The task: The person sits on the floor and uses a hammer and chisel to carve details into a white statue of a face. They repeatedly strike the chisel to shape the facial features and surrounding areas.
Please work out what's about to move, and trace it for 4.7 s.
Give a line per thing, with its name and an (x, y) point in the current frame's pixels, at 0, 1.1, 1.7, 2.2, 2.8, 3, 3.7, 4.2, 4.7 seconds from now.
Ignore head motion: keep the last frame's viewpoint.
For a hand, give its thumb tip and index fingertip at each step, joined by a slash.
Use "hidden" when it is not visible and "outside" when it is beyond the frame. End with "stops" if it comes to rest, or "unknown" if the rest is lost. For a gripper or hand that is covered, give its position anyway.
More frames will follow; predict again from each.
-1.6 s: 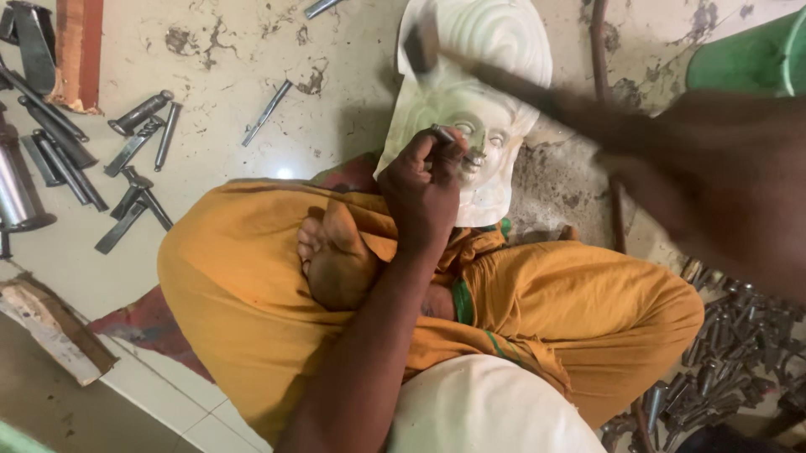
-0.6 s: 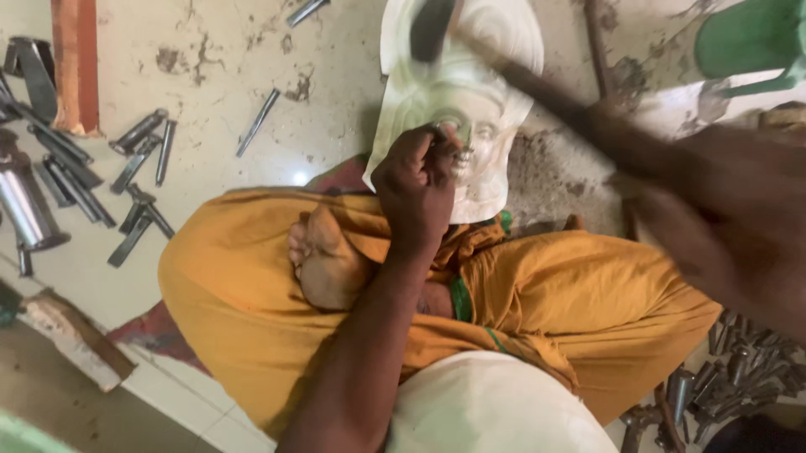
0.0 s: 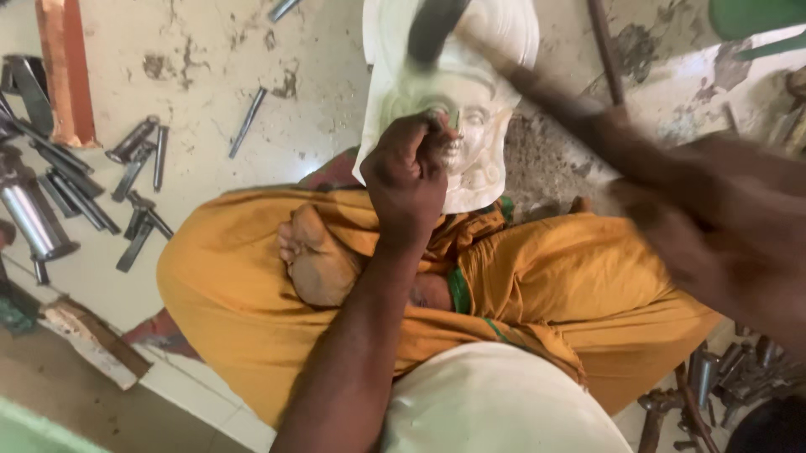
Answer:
wooden-handled hammer: (548, 98) (564, 140) (603, 158) (571, 160) (783, 197) (652, 164) (682, 156) (609, 177) (614, 168)
small steel chisel: (435, 125) (446, 119) (451, 126) (445, 114) (456, 111) (456, 114) (452, 118) (456, 120) (412, 89)
left hand: (428, 129)/(435, 118) (442, 122)/(449, 102) (441, 123)/(457, 104) (432, 117)/(447, 103) (443, 121)/(463, 104) (448, 118)/(458, 104) (444, 126)/(450, 113) (449, 128)/(457, 113) (425, 95)/(423, 86)
right hand: (610, 203)/(584, 164) (612, 232)/(606, 189) (608, 226)/(639, 185) (578, 240)/(607, 193) (678, 260)/(683, 221) (649, 233)/(665, 182) (620, 244)/(627, 195) (615, 229)/(611, 184) (597, 242)/(635, 187)

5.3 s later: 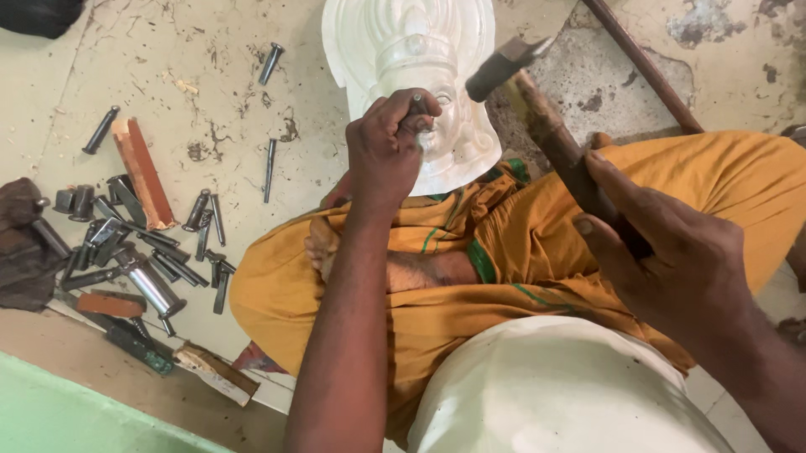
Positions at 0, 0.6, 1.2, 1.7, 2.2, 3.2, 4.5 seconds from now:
white embossed face statue: (413, 73) (413, 73) (413, 73) (413, 73) (413, 73) (413, 73) (438, 75)
wooden-handled hammer: (554, 138) (696, 86) (732, 79) (560, 132) (620, 133) (544, 162) (577, 120)
small steel chisel: (417, 104) (425, 103) (420, 107) (431, 100) (451, 111) (459, 119) outside
left hand: (419, 107)/(430, 106) (416, 123)/(430, 107) (413, 115)/(428, 104) (427, 97)/(439, 91) (456, 110)/(457, 94) (463, 110)/(475, 98) outside
right hand: (585, 229)/(600, 168) (550, 194)/(529, 153) (626, 153)/(629, 68) (589, 216)/(607, 161) (609, 193)/(614, 168) (557, 232)/(578, 186) (522, 175)/(538, 170)

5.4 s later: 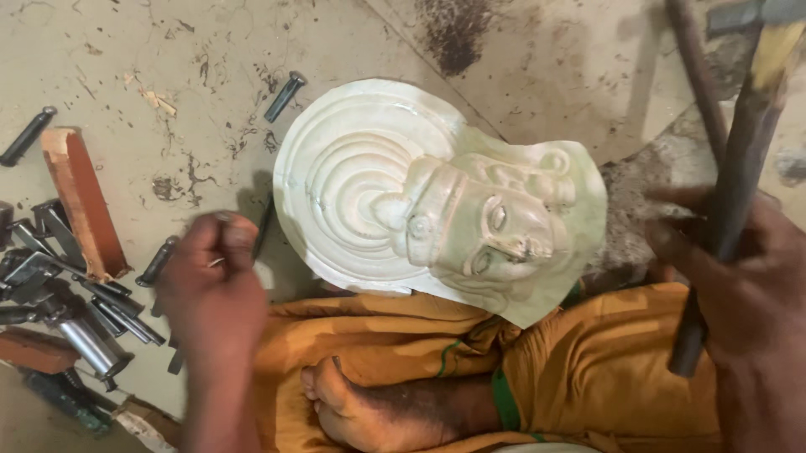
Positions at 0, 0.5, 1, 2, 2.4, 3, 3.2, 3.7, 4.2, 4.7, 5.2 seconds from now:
wooden-handled hammer: (746, 151) (748, 239) outside (698, 297) (756, 303) (745, 318) (796, 333) (795, 299) (762, 324) (692, 316) outside
small steel chisel: (223, 226) (561, 173) (573, 181) (578, 217) (583, 220) (585, 212) (577, 218) (546, 204) (590, 227) (584, 222) (453, 218)
left hand: (235, 218)/(248, 223) (575, 199)/(569, 181) (544, 195)/(573, 177) (547, 206)/(594, 202) (548, 214)/(603, 206) (579, 207)/(578, 205) (570, 217)/(589, 200) (574, 198)/(580, 205) (575, 219)/(608, 208) (576, 204)/(596, 197) (471, 230)/(455, 205)
right hand: (648, 225)/(661, 193) (749, 341)/(780, 260) outside (713, 376)/(736, 344) (724, 378)/(758, 350) (708, 390)/(744, 357) (735, 393)/(792, 366) (787, 388)/outside (742, 404)/(769, 375) (695, 392)/(742, 363) (769, 403)/outside

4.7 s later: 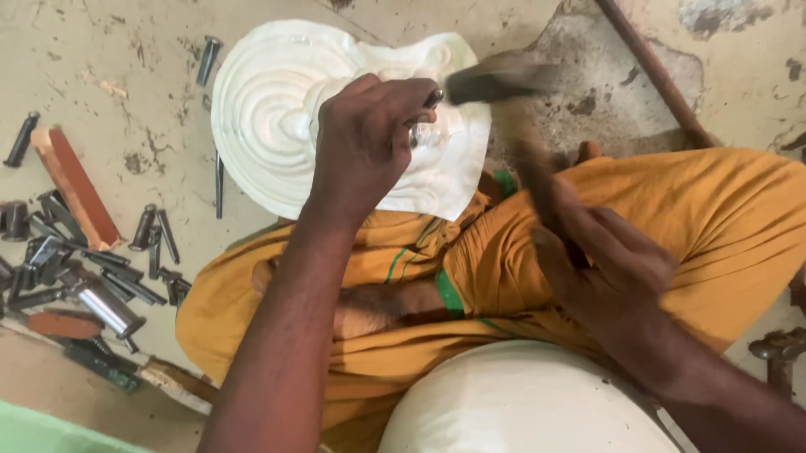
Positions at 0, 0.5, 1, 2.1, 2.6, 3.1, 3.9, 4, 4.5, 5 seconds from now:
white embossed face statue: (350, 121) (350, 121) (339, 141) (379, 74) stops
wooden-handled hammer: (531, 164) (628, 140) (386, 12) (432, 115) (416, 137) (426, 157) (422, 122) (478, 89) (490, 107) (525, 104)
small steel chisel: (429, 102) (324, 121) (341, 181) (322, 159) (342, 153) (357, 135) (348, 141) (338, 144) (363, 126) (353, 117)
left hand: (419, 88)/(431, 77) (339, 127)/(326, 111) (356, 178)/(331, 164) (333, 151)/(328, 146) (346, 158)/(332, 146) (358, 149)/(345, 133) (352, 144)/(338, 139) (347, 138)/(337, 136) (363, 136)/(348, 126) (366, 125)/(350, 124)
right hand: (548, 228)/(569, 190) (578, 210)/(641, 140) (415, 60)/(421, 26) (486, 168)/(460, 99) (495, 187)/(456, 154) (481, 186)/(427, 170) (492, 166)/(458, 138) (532, 142)/(504, 97) (536, 167)/(537, 113) (539, 151)/(540, 104)

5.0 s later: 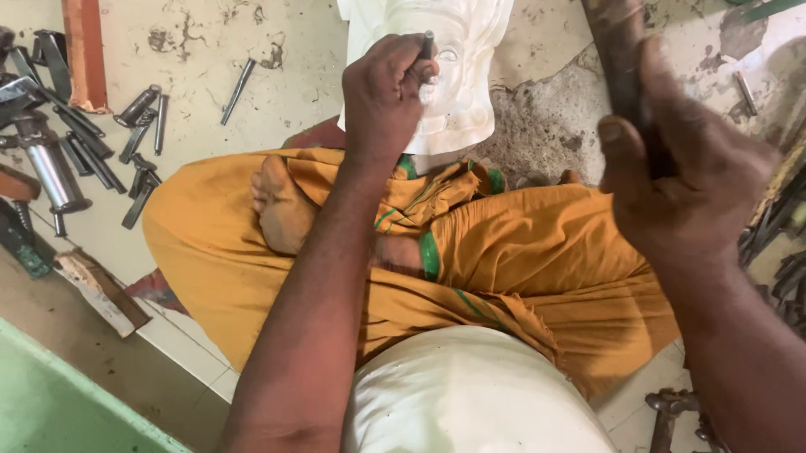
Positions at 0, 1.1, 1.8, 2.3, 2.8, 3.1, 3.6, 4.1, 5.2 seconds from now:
wooden-handled hammer: (623, 63) (614, 85) (625, 65) (636, 75) (576, 87) (668, 91) (603, 159) (648, 135) (670, 146)
small steel chisel: (426, 48) (434, 52) (429, 32) (429, 37) (430, 45) (410, 8) (485, 63) (496, 50) (503, 62)
left hand: (432, 63)/(420, 53) (436, 56)/(438, 48) (429, 50)/(428, 43) (433, 52)/(424, 47) (436, 55)/(424, 48) outside (478, 69)/(501, 59) (488, 49)/(502, 57) (507, 61)/(504, 65)
right hand: (615, 109)/(635, 67) (570, 131)/(571, 95) (624, 110)/(625, 58) (595, 106)/(595, 63) (562, 124)/(560, 82) (640, 135)/(674, 88) (587, 219)/(617, 182) (614, 202)/(638, 171) (601, 188)/(630, 157)

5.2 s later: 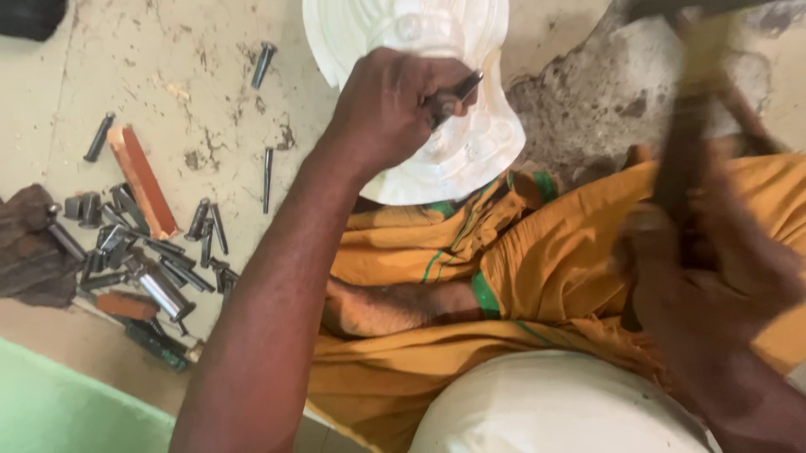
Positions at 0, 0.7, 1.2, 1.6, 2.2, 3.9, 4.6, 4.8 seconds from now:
white embossed face statue: (418, 69) (418, 69) (418, 69) (445, 82) (415, 121) (414, 128) stops
wooden-handled hammer: (689, 126) (569, 153) (648, 144) (588, 127) (624, 34) hidden (650, 174) (650, 156)
small steel chisel: (457, 94) (465, 99) outside outside (265, 88) hidden (533, 28) (539, 46)
left hand: (461, 92)/(461, 96) (465, 92)/(473, 100) outside outside (281, 80)/(279, 101) (253, 177)/(255, 181) (514, 54)/(517, 47) (510, 63)/(521, 58)
right hand: (614, 205)/(637, 157) (590, 224)/(616, 177) (606, 191)/(616, 192) (540, 183)/(559, 169) (566, 74)/(588, 67) unknown

